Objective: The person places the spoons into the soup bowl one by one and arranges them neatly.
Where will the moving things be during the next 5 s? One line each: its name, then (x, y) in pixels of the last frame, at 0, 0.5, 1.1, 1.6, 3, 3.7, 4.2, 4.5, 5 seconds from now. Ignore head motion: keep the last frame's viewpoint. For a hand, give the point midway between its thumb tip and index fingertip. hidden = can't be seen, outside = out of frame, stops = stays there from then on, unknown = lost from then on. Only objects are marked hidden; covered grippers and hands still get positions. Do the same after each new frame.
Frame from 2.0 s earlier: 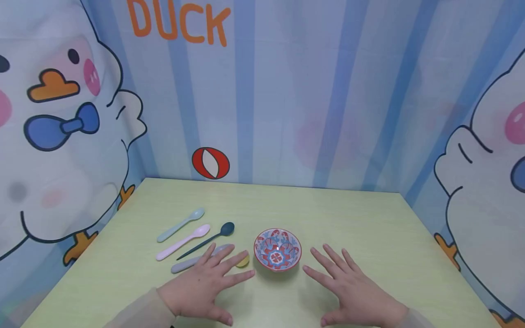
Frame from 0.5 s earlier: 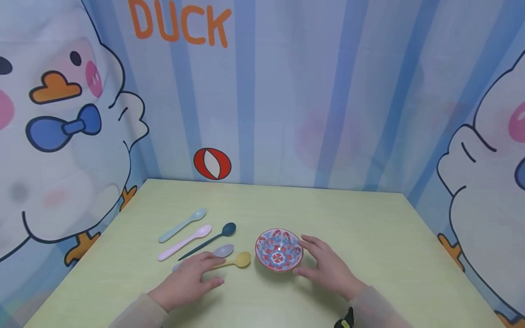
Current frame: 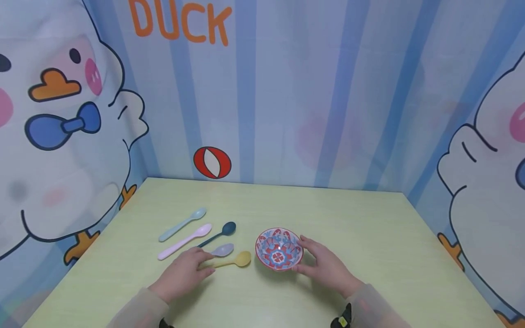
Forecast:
yellow spoon: (227, 263) (227, 263) (227, 263) (227, 263) (224, 264) (218, 265) (216, 260) stops
left hand: (219, 256) (214, 257) (213, 262) (211, 262) (211, 263) (206, 262) (203, 257) (203, 251) (203, 248)

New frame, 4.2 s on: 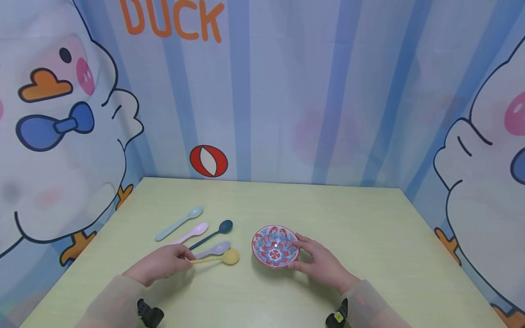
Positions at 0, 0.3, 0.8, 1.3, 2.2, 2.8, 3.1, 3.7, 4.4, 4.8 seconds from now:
yellow spoon: (212, 259) (212, 257) (212, 255) (213, 253) (214, 250) (211, 236) (217, 231) (234, 230) (245, 232) (252, 235)
left hand: (200, 256) (200, 250) (200, 247) (199, 241) (198, 232) (195, 221) (200, 217) (216, 214) (229, 215) (235, 218)

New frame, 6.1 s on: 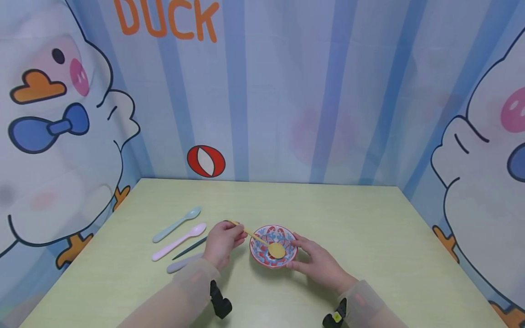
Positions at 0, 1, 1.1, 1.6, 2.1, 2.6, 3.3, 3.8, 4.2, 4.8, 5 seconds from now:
left hand: (243, 220) (251, 207) (252, 206) (256, 206) (253, 209) (244, 214) (216, 223) (200, 233) (194, 242) (192, 251) (192, 254)

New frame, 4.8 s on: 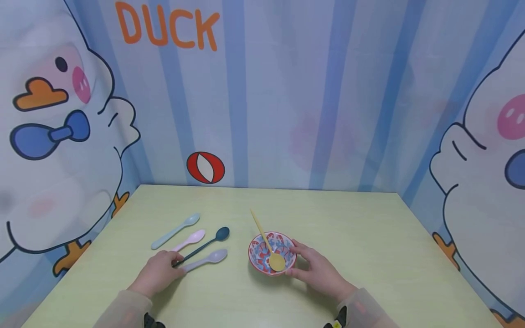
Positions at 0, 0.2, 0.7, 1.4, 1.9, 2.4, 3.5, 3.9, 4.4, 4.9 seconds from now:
lavender spoon: (198, 263) (198, 263) (198, 264) (198, 265) (199, 267) (199, 266) (200, 261) (199, 258) (198, 254) (198, 251)
left hand: (191, 258) (191, 260) (188, 266) (187, 267) (188, 270) (189, 271) (189, 259) (190, 252) (190, 245) (191, 239)

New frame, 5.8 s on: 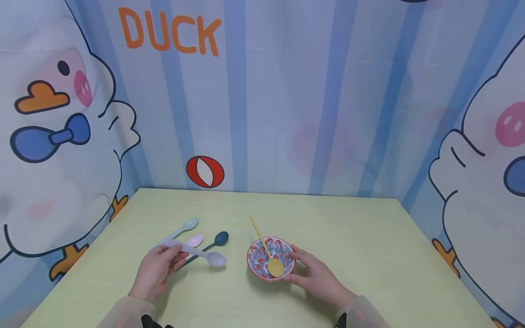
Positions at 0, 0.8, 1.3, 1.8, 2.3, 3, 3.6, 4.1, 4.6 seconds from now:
lavender spoon: (196, 252) (202, 240) (209, 235) (219, 232) (230, 235) (244, 242) (254, 248) (258, 251) (260, 252)
left hand: (186, 236) (190, 224) (197, 220) (207, 218) (219, 220) (232, 225) (242, 229) (246, 232) (247, 230)

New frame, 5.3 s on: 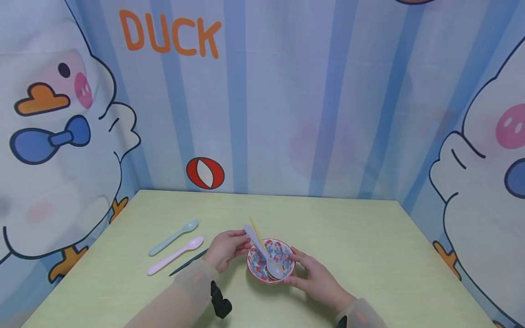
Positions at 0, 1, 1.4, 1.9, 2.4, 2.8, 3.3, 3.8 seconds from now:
left hand: (249, 228) (235, 232) (225, 234) (212, 236) (201, 236) (196, 237) (195, 243) (193, 252)

